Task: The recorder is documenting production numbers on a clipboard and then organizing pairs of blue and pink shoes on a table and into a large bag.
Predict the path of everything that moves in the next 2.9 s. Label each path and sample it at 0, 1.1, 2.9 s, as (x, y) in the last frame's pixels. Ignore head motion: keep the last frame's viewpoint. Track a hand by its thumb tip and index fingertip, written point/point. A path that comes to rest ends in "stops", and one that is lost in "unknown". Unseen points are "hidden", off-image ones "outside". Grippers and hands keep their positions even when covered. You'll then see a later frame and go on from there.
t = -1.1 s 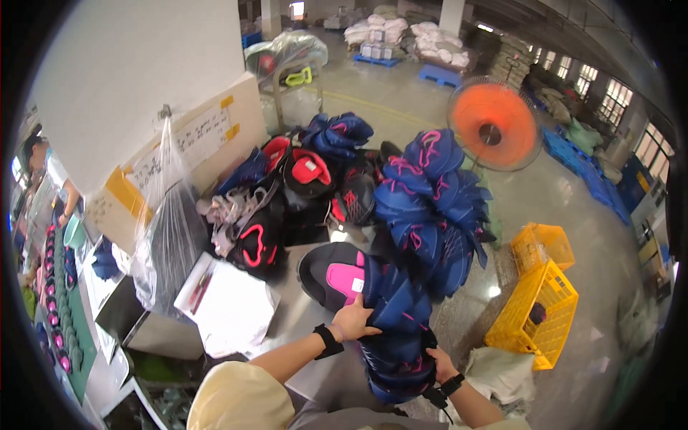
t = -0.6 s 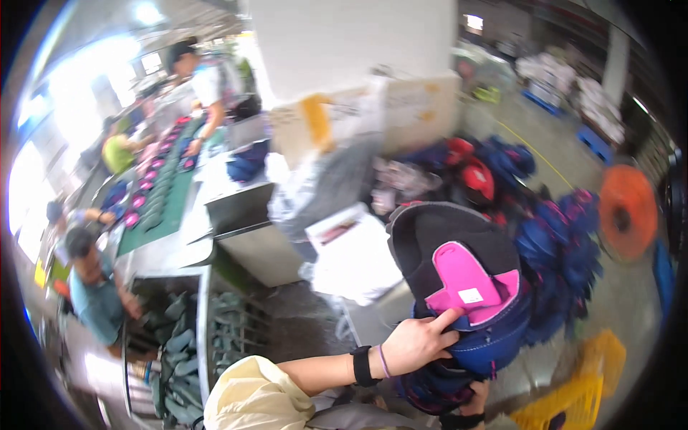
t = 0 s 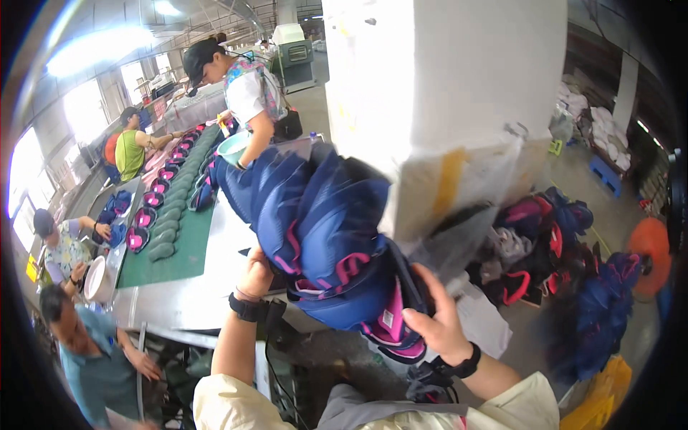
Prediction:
stack of blue and pink shoe uppers: (317, 236) (297, 208) (374, 215)
left hand: (258, 265)/(277, 233) (261, 228)/(261, 226) (314, 390)/(322, 392)
right hand: (408, 314)/(416, 271) (320, 234)/(325, 223) (636, 298)/(636, 293)

